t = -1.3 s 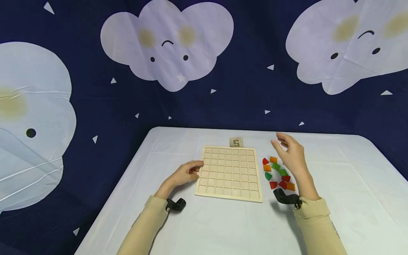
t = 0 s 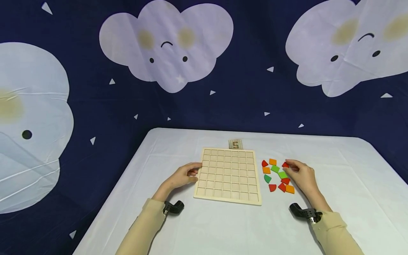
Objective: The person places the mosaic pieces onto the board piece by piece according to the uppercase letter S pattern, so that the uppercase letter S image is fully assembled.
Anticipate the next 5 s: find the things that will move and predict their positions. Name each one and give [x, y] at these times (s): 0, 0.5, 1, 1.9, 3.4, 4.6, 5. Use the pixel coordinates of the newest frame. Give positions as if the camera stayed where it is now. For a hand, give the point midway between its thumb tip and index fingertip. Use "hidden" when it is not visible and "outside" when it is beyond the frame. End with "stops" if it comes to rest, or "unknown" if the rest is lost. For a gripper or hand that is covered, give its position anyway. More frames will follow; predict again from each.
red quarter-circle tile: [285, 165] [286, 163] [265, 146] [236, 154] [235, 159] stops
right hand: [287, 164] [288, 162] [267, 145] [237, 154] [238, 149] [278, 158] [277, 159]

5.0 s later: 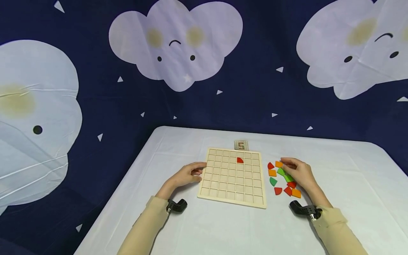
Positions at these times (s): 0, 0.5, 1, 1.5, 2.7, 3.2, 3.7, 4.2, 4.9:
orange square tile: [279, 164] [279, 164] [278, 156] [255, 148] [233, 158] stops
right hand: [283, 162] [282, 163] [281, 154] [257, 146] [234, 157] [234, 158] [233, 158] [233, 157] [253, 142]

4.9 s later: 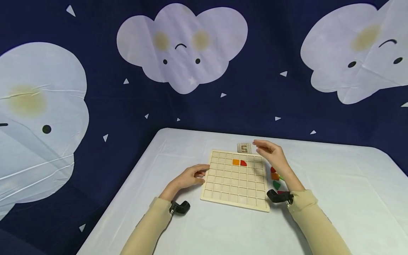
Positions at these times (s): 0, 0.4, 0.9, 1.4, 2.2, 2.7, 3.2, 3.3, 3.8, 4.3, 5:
red quarter-circle tile: [273, 170] [273, 170] [273, 170] [273, 169] [275, 156] [259, 149] [240, 148] [237, 149] [230, 154] [228, 160] [228, 161]
right hand: [257, 145] [273, 148] [277, 159] [274, 168] [277, 156] [261, 149] [241, 147] [238, 148] [231, 153] [229, 159] [229, 160]

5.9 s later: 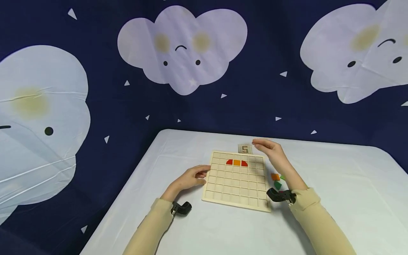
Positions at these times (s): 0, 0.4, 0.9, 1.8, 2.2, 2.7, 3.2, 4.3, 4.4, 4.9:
light green square tile: [285, 177] [285, 177] [285, 177] [285, 177] [286, 170] [270, 160] [239, 158] [229, 167] stops
right hand: [255, 143] [279, 151] [289, 166] [288, 177] [290, 170] [272, 159] [242, 158] [230, 166] [230, 166] [232, 157]

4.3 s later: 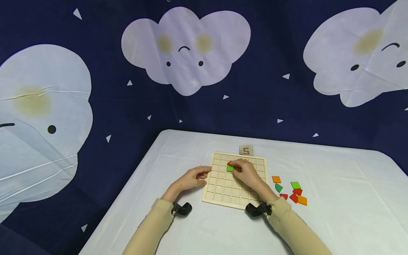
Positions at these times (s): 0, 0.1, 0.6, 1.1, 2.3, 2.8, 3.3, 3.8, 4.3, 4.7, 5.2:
red quarter-circle tile: [284, 196] [284, 196] [284, 196] [284, 196] [284, 197] [285, 197] [284, 198] [286, 187] [263, 169] [242, 164] [230, 168]
right hand: [231, 168] [231, 168] [233, 158] [266, 164] [281, 197] [282, 197] [284, 198] [288, 188] [263, 170] [241, 165] [230, 170]

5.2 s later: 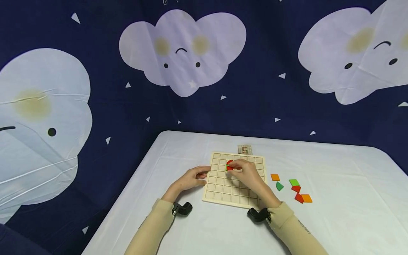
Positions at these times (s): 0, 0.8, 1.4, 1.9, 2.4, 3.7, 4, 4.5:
orange square tile: [275, 177] [275, 177] [275, 177] [275, 177] [275, 177] [279, 170] [277, 161] [250, 164]
right hand: [229, 169] [227, 175] [228, 172] [252, 158] [285, 170] [283, 170] [281, 161] [254, 164]

